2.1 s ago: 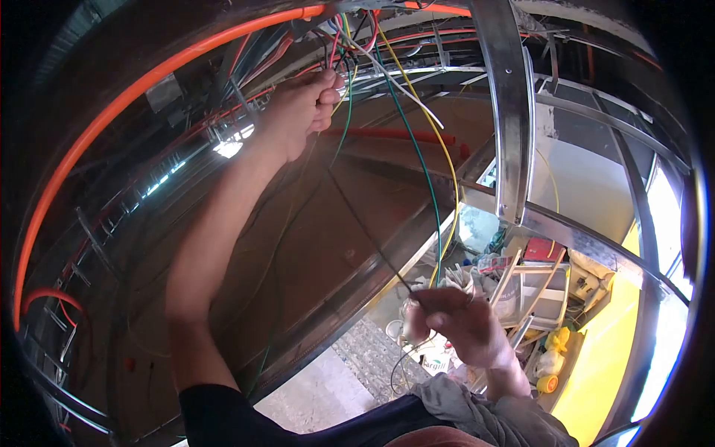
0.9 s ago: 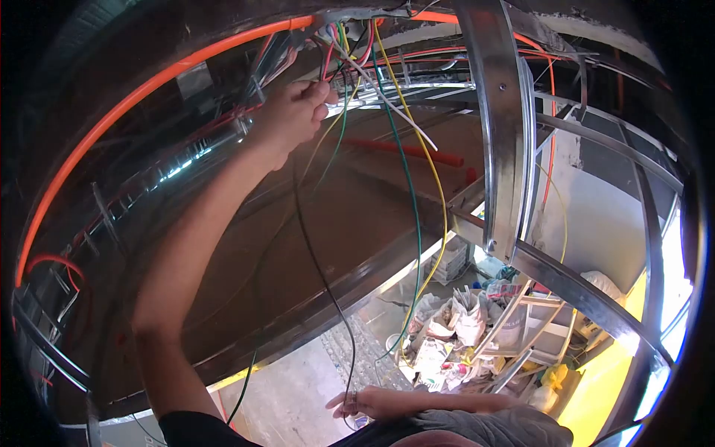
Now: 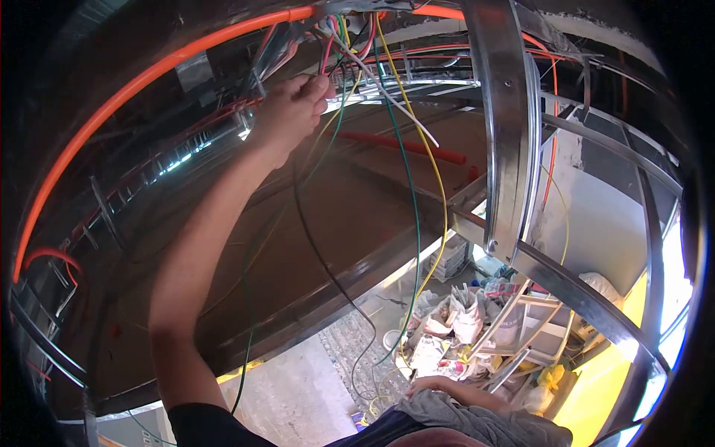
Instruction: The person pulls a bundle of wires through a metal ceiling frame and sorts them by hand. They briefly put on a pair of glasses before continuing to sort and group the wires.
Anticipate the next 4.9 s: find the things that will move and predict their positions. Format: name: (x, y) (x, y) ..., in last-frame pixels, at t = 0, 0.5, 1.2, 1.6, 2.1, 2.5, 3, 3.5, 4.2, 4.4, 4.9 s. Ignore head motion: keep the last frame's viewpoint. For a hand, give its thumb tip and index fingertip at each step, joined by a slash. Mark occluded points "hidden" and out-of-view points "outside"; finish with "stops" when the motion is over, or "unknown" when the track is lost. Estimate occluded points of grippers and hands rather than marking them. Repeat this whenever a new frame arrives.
right hand: (408, 397)/(411, 401) (446, 402)/(443, 403) (449, 405)/(444, 404) (449, 405)/(444, 405) (450, 403)/(446, 402) (453, 406)/(449, 405) stops

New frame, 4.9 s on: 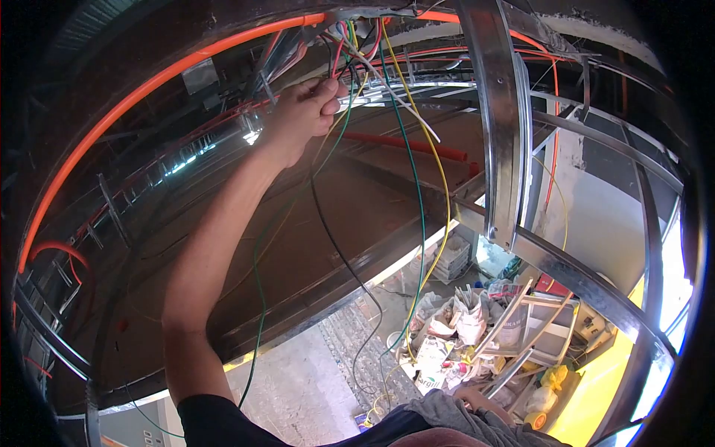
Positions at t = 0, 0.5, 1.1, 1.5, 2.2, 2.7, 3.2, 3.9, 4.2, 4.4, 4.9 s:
bundle of colored electrical wires: (351, 91) (350, 92) (346, 92) (352, 91) (350, 91) (351, 91) (363, 99) (367, 98) (365, 93) (375, 99) (387, 103)
left hand: (336, 82)/(345, 96) (335, 80)/(347, 93) (335, 81)/(347, 92) (339, 83)/(348, 97) (340, 84)/(349, 100) (329, 96)/(338, 110) (303, 112)/(313, 126) (301, 113)/(307, 122) (301, 126)/(310, 130) (304, 140)/(313, 136) (296, 146)/(305, 137)
right hand: (454, 405)/(451, 403) (441, 399)/(440, 398) (426, 403)/(428, 399) (423, 409)/(426, 410) (425, 405)/(428, 403) (416, 388)/(404, 384) (356, 341)/(327, 331) (353, 230)/(336, 187) (367, 176)/(363, 128) (372, 170)/(384, 127) (395, 173)/(408, 143)

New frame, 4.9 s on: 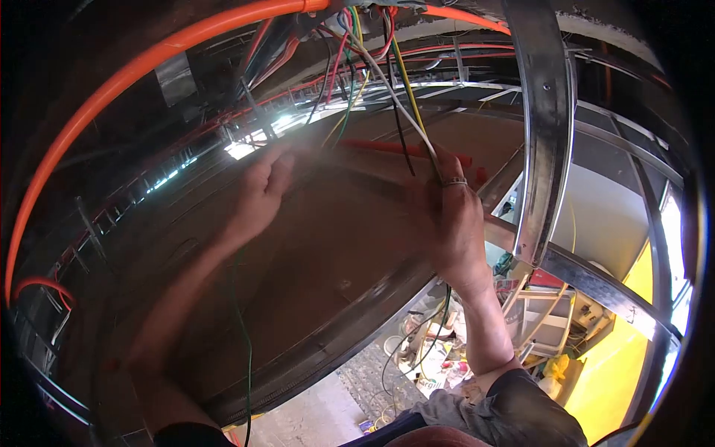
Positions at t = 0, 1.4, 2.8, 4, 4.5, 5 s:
left hand: (291, 159)/(300, 148) (234, 166)/(238, 152) (239, 169)/(244, 161) (240, 172)/(246, 156) (248, 171)/(254, 159) (310, 152)/(301, 115)
right hand: (416, 189)/(428, 152) (428, 191)/(436, 153) (428, 196)/(438, 156) (429, 200)/(439, 156) (431, 201)/(441, 155) (427, 187)/(439, 152)

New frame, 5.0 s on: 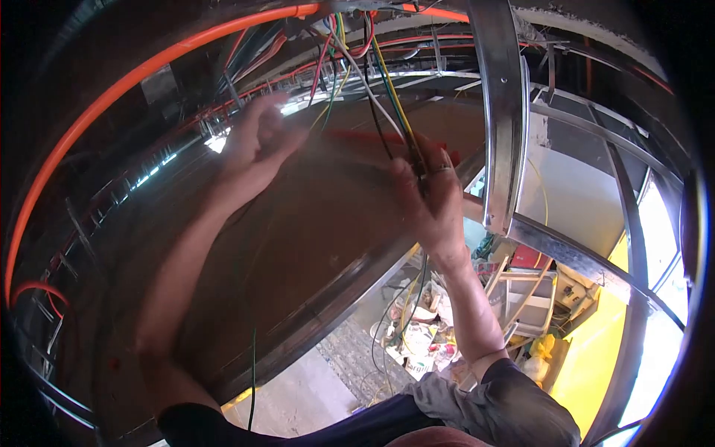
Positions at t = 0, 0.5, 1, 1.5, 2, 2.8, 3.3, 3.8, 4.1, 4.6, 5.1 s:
bundle of colored electrical wires: (385, 106) (376, 107) (382, 108) (380, 117) (374, 126) (373, 120) (374, 125) (371, 126) (374, 123) stops
left hand: (300, 139)/(291, 106) (322, 85)/(320, 75) (348, 116)/(347, 133) (373, 111)/(380, 110) (357, 116)/(374, 113) (359, 125)/(367, 127) (359, 137)/(368, 144) (356, 140)/(366, 147) (355, 142)/(366, 147) (360, 142)/(375, 147) (375, 157)/(383, 155)
right hand: (403, 166)/(413, 136) (426, 160)/(419, 146) (422, 164)/(419, 154) (413, 180)/(408, 169) (413, 192)/(424, 159) (414, 200)/(413, 186) (407, 171)/(402, 165) (402, 142)/(392, 138) (406, 145)/(391, 140) (401, 148)/(381, 150) (400, 148)/(385, 155)

